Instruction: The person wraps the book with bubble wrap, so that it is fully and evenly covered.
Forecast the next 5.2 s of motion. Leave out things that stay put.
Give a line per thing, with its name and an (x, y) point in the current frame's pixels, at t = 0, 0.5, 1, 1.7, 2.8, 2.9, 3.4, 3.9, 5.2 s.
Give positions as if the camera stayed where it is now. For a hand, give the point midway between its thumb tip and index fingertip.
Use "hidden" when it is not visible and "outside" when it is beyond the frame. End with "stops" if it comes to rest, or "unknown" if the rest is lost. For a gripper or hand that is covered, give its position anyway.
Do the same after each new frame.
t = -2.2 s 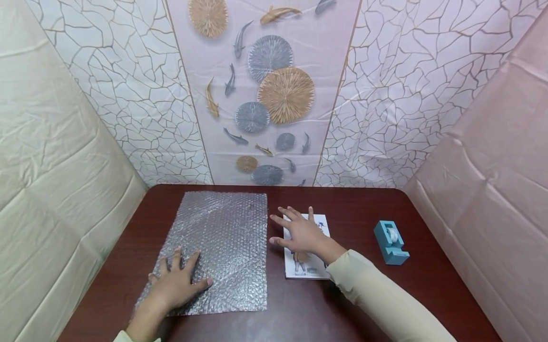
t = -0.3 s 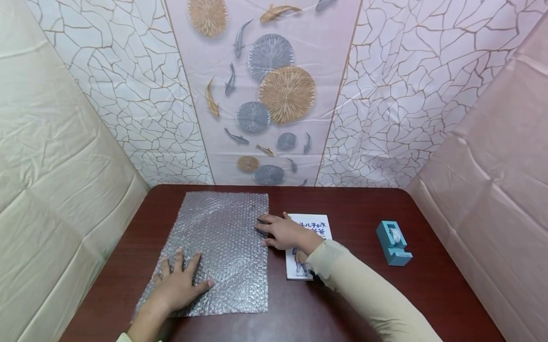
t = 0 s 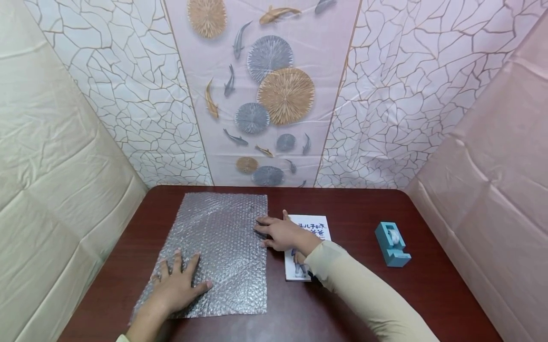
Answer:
left hand: (211, 266) (212, 266) (211, 267) (210, 267) (202, 266) (201, 267) (196, 267) (192, 267) (181, 265)

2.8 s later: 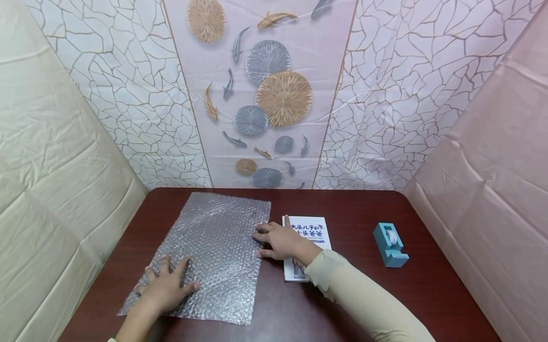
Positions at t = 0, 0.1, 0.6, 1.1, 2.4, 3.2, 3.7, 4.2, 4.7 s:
left hand: (201, 268) (200, 268) (195, 268) (192, 268) (181, 266) (177, 267) (177, 266) (175, 266) (172, 267)

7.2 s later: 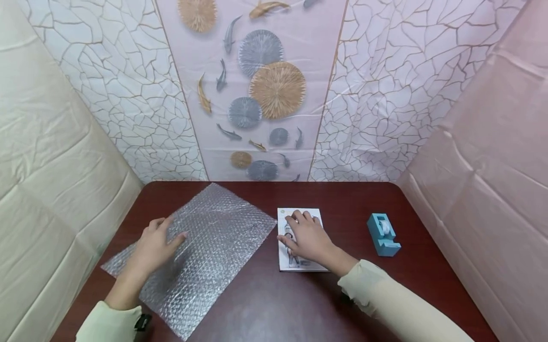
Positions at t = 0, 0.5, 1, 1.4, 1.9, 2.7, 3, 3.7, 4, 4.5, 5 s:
left hand: (186, 224) (206, 222) (232, 224) (251, 236) (267, 239) (281, 242) (285, 240) (287, 248) (290, 241) stops
right hand: (288, 227) (312, 229) (327, 236) (328, 241) (328, 243) (327, 245) (327, 244) (327, 245) (327, 246) (327, 244) (327, 239)

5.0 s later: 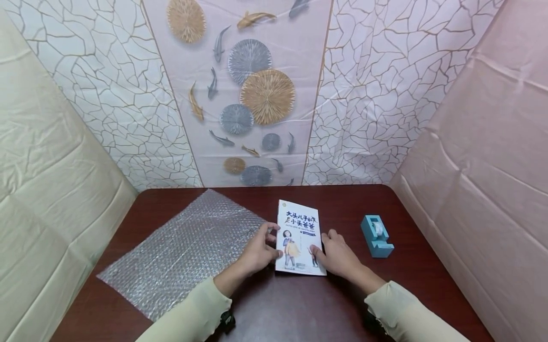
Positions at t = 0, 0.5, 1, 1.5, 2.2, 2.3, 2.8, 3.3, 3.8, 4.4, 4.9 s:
white children's book: (301, 237) (299, 235) (298, 235) (292, 235) (284, 238) (282, 238) (273, 239) (268, 239) (261, 239) (254, 239) (246, 239)
left hand: (287, 242) (285, 243) (281, 237) (275, 238) (266, 240) (265, 240) (255, 240) (249, 241) (243, 241) (236, 240) (229, 240)
right hand: (321, 242) (321, 236) (322, 230) (319, 229) (310, 229) (309, 230) (302, 230) (297, 230) (289, 231) (282, 230) (275, 230)

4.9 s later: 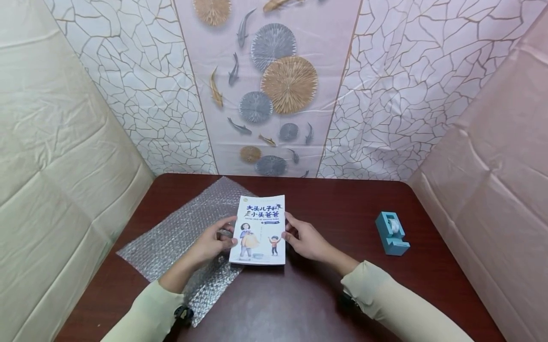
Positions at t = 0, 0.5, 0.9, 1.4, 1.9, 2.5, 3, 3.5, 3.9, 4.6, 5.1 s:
white children's book: (259, 229) (251, 228) (245, 229) (239, 229) (232, 229) (225, 228) (220, 229) (214, 229) stops
left hand: (243, 229) (234, 229) (228, 230) (221, 229) (215, 229) (208, 227) (203, 228) (198, 226) stops
right hand: (289, 222) (280, 219) (273, 221) (268, 220) (262, 222) (253, 224) (248, 227) (242, 227) (239, 227) stops

